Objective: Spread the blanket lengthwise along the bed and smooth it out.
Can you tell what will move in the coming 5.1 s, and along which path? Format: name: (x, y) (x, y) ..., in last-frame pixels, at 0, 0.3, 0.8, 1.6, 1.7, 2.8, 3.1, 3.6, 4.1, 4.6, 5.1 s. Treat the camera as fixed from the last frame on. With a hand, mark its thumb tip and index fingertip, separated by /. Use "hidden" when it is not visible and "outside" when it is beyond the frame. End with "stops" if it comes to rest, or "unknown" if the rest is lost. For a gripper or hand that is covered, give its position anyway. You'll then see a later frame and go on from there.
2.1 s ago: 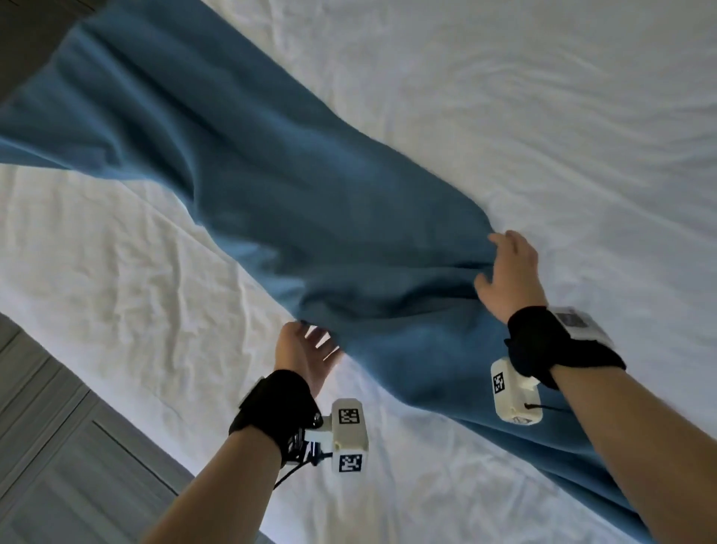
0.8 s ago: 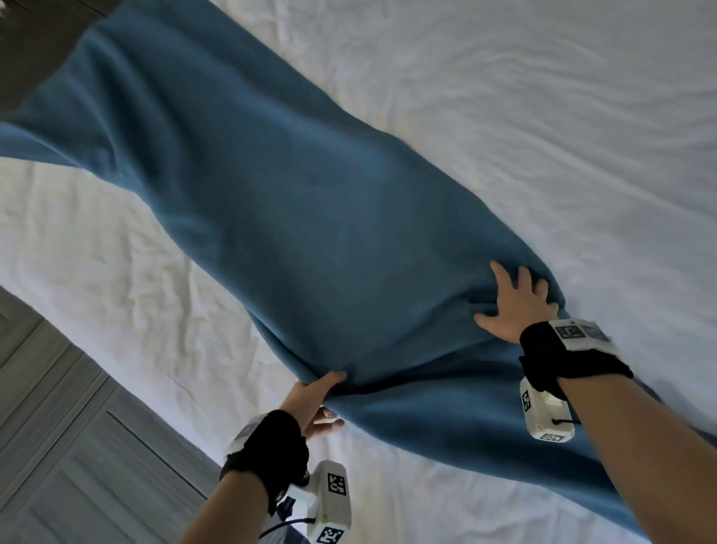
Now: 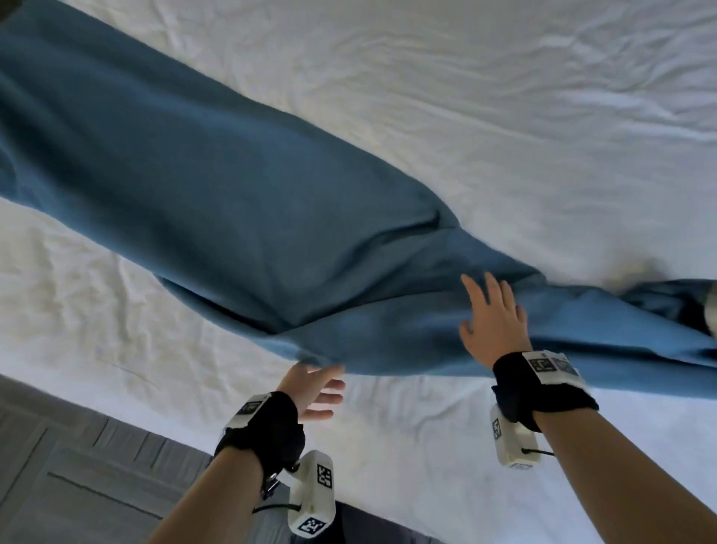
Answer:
blue blanket: (291, 241) (291, 241) (291, 241) (540, 305) (548, 306) (587, 320) (593, 317) (642, 330) (668, 377) (692, 397) outside
left hand: (344, 362)/(343, 371) (422, 385)/(426, 390) (559, 394)/(539, 389) (659, 377)/(643, 373) (650, 375)/(639, 375) (706, 398)/(668, 390) outside outside outside outside outside
right hand: (465, 319)/(469, 273) (568, 366)/(576, 319) outside outside outside outside outside outside outside outside outside

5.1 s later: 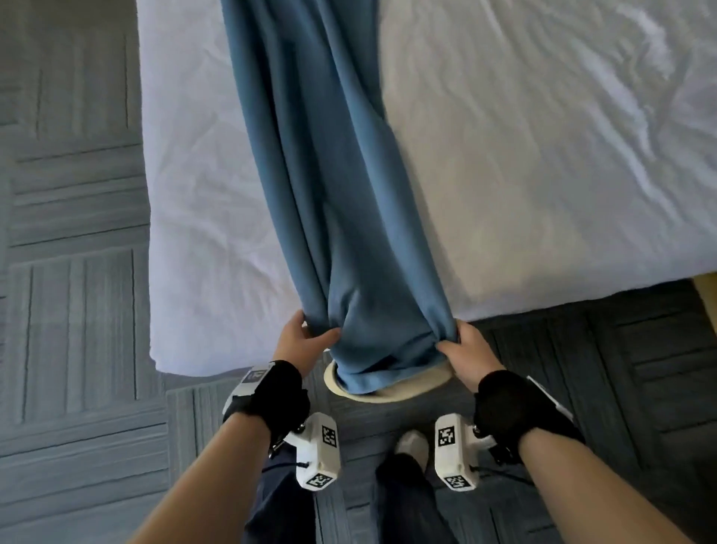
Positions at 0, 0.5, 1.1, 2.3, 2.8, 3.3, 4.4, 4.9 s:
blue blanket: (336, 168) (346, 209) (351, 206) (341, 152) (359, 147) (367, 152) (398, 139) (391, 150)
left hand: (336, 334)/(324, 321) (285, 365)/(269, 362) (267, 392)/(237, 391) (366, 278)/(367, 262) (378, 287)/(371, 267) (306, 286)/(279, 260) (244, 282)/(250, 298) (246, 308)/(241, 316)
right hand: (441, 343)/(434, 328) (503, 348)/(494, 336) (548, 352)/(539, 346) (490, 247)/(483, 251) (526, 240)/(536, 244) (514, 238)/(519, 247) (604, 232)/(600, 243) (586, 259)/(590, 274)

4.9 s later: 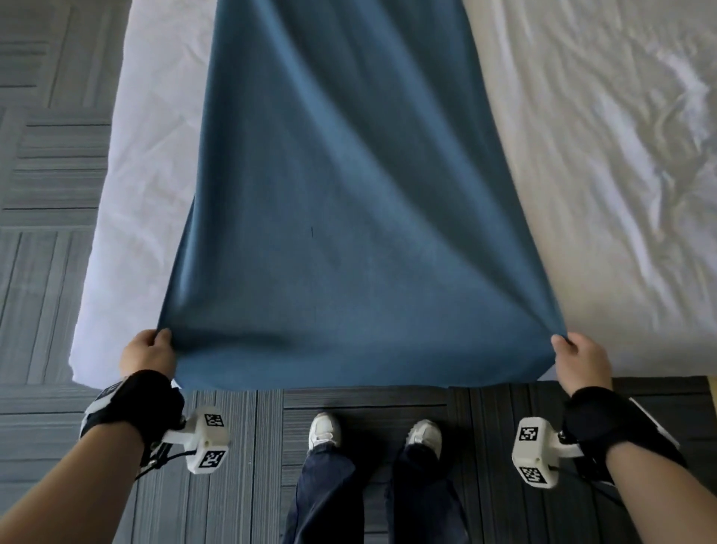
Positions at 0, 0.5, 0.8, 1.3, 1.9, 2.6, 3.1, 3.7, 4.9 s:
blue blanket: (353, 185) (366, 177) (369, 173) (386, 170) (389, 171) (384, 118) (378, 119) (378, 91) (360, 20)
left hand: (168, 333)/(166, 338) (186, 313)/(180, 316) (188, 276)/(186, 271) (188, 214)/(181, 216) (172, 183)/(186, 183) (202, 77)/(188, 67) (182, 59)/(186, 58) (202, 9)/(213, 13) outside
right hand: (556, 343)/(558, 359) (471, 333)/(470, 291) (398, 295)/(391, 257) (312, 247)/(320, 211) (285, 230)/(305, 201) (232, 141)/(259, 120) (218, 132)/(246, 117) (234, 73)/(257, 60) outside

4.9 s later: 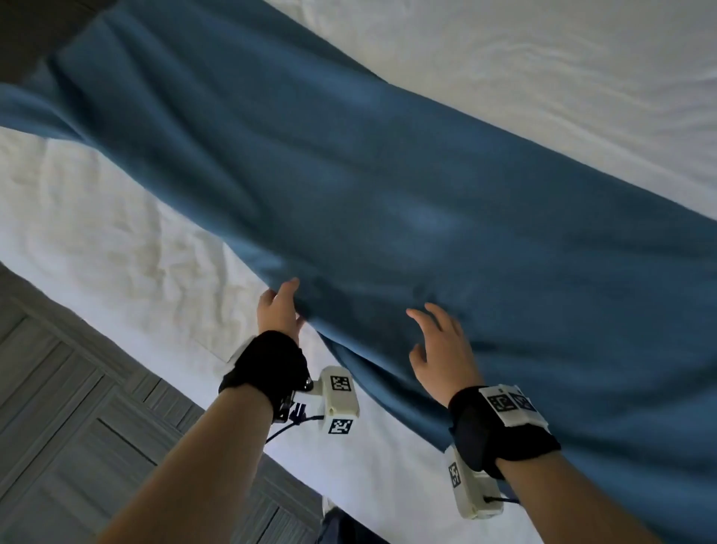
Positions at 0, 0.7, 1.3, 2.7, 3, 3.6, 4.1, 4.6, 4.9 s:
blue blanket: (392, 230) (353, 206) (323, 199) (408, 256) (408, 256) (409, 250) (432, 228) (433, 243) (423, 253)
left hand: (297, 284)/(294, 280) (200, 222)/(203, 226) (117, 223)/(109, 221) (367, 93)/(368, 91) (415, 69)/(419, 74) (417, 98)/(410, 98) (417, 59)/(414, 59) (411, 126)/(423, 99) (365, 160)/(380, 132)
right hand: (420, 346)/(411, 308) (330, 275)/(327, 242) (222, 264)/(221, 237) (525, 187)/(539, 159) (540, 155)/(545, 137) (530, 161)/(529, 158) (528, 118)/(532, 112) (457, 168)/(478, 142) (401, 205)/(418, 179)

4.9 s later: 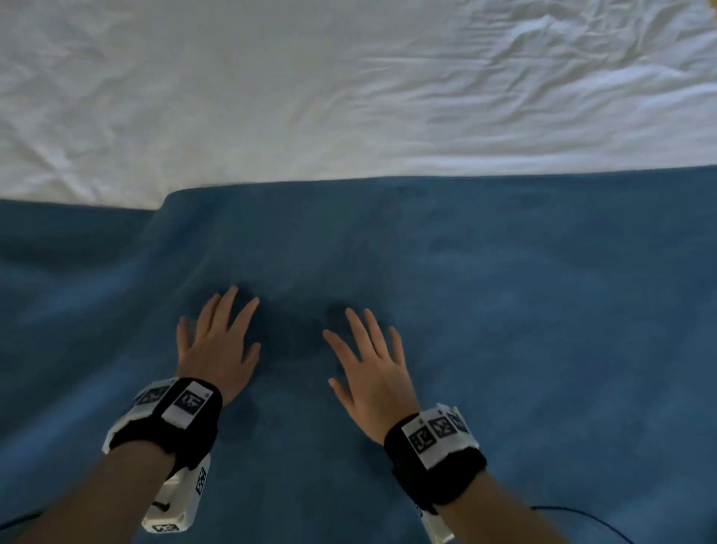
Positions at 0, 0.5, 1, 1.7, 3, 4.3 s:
blue blanket: (375, 359) (293, 384) (151, 423) (93, 384) (130, 321) (90, 400)
left hand: (258, 338)/(253, 293) (114, 508)/(104, 449) outside outside outside outside
right hand: (331, 375)/(329, 330) (232, 534)/(224, 480) outside (93, 317)/(101, 280) (80, 285)/(100, 238) outside

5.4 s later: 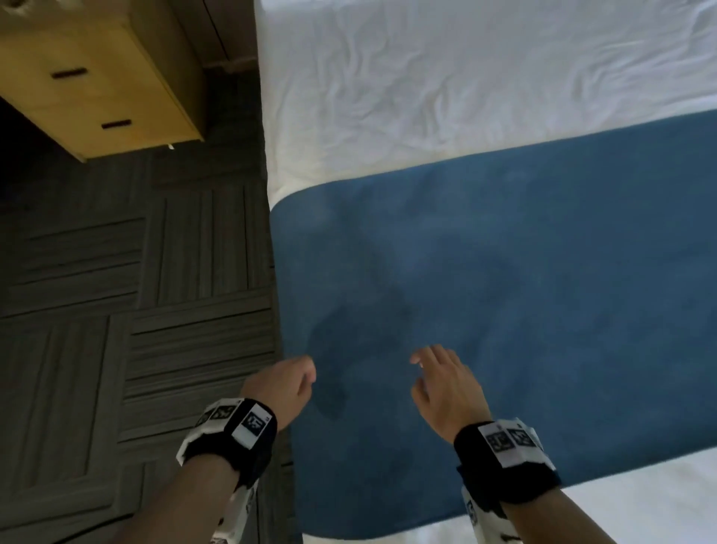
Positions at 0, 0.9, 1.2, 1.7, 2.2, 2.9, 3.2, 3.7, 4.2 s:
blue blanket: (493, 314) (493, 314) (509, 300) (497, 314) (486, 317) (482, 314) (487, 309) (488, 311) (480, 319)
left hand: (309, 378)/(314, 379) (281, 204)/(287, 192) (276, 204)/(274, 207) (265, 228)/(278, 207) (302, 216)/(312, 193) (298, 196)/(286, 198) (290, 205)/(285, 205) (297, 196)/(289, 196) (309, 194)/(301, 193)
right hand: (417, 377)/(409, 361) (323, 263)/(340, 236) (318, 269)/(335, 244) (359, 470)/(405, 460) (368, 509)/(383, 540) (318, 543)/outside (327, 523)/(328, 532) (345, 532)/(339, 539) (368, 526)/(362, 534)

